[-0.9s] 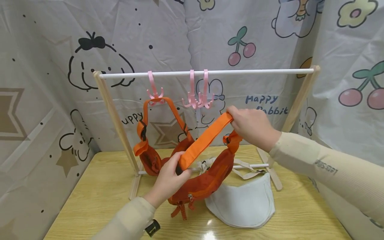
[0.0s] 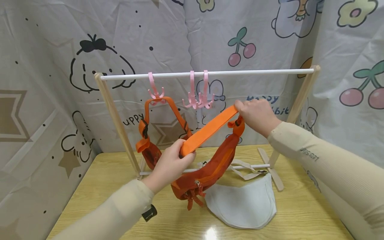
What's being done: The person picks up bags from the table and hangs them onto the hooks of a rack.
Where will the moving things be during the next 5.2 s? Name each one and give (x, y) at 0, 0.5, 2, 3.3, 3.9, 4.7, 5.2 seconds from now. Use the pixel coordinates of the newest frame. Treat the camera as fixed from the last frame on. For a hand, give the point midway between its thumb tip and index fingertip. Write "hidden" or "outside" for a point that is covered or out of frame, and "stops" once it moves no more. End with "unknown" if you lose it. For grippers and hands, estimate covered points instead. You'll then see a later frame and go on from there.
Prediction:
orange waist bag: (210, 171) (211, 164) (213, 163) (251, 157) (258, 154) (266, 147) (272, 134)
pink multi-prong hook: (206, 94) (206, 94) (214, 92) (261, 90) (270, 89) (274, 90) (274, 89)
left hand: (189, 152) (192, 143) (202, 140) (231, 151) (223, 168) (237, 157) (248, 144)
right hand: (235, 110) (232, 97) (222, 96) (264, 104) (267, 117) (280, 100) (286, 90)

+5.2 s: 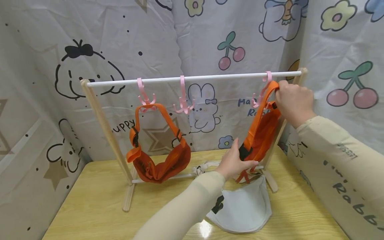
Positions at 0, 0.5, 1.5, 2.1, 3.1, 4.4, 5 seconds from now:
orange waist bag: (264, 137) (256, 157) (245, 155) (245, 155) (258, 160) (248, 155) (249, 158)
left hand: (241, 147) (230, 135) (227, 138) (230, 147) (220, 127) (226, 109) (226, 121)
right hand: (275, 92) (278, 91) (262, 101) (256, 107) (265, 94) (266, 97) (260, 106)

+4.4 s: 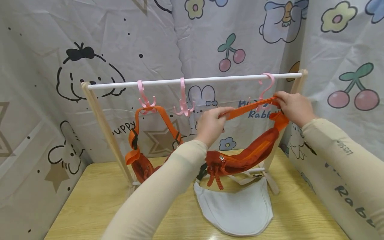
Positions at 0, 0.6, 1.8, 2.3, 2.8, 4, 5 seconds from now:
left hand: (226, 111) (226, 123) (218, 153) (208, 164) (204, 167) (197, 189) (204, 198)
right hand: (266, 99) (260, 108) (260, 115) (262, 127) (261, 140) (252, 166) (249, 180)

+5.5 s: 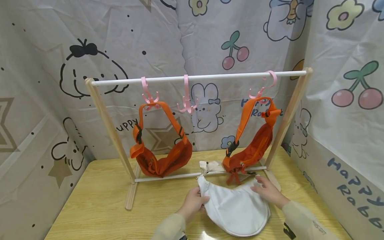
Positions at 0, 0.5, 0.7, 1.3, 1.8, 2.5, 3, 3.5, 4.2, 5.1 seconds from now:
white crescent bag: (237, 211) (226, 206) (222, 204) (212, 203) (207, 200) (204, 199) (204, 201) (203, 202) (200, 202) (196, 203)
left hand: (205, 192) (200, 184) (198, 182) (192, 175) (191, 173) (193, 175) (190, 176) (187, 176) (177, 176) (168, 175)
right hand: (247, 180) (237, 182) (231, 180) (222, 175) (218, 173) (214, 173) (210, 182) (209, 185) (213, 185) (221, 179)

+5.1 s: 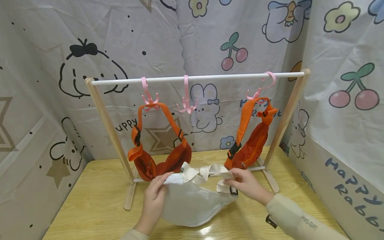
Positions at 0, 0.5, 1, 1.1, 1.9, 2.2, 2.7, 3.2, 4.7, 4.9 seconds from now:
white crescent bag: (195, 203) (191, 203) (192, 203) (192, 202) (216, 203) (216, 198) (204, 193) (202, 194) (195, 166) (195, 166)
left hand: (168, 175) (162, 176) (160, 178) (160, 178) (174, 184) (173, 169) (188, 142) (190, 132) (164, 124) (163, 122)
right hand: (220, 179) (224, 173) (224, 162) (224, 160) (208, 140) (206, 138) (199, 135) (196, 135) (207, 107) (205, 103)

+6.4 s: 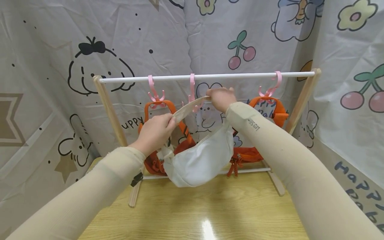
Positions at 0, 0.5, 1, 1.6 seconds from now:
white crescent bag: (200, 163) (196, 168) (193, 169) hidden
left hand: (171, 123) (160, 126) (161, 129) unknown
right hand: (205, 101) (201, 108) (198, 111) unknown

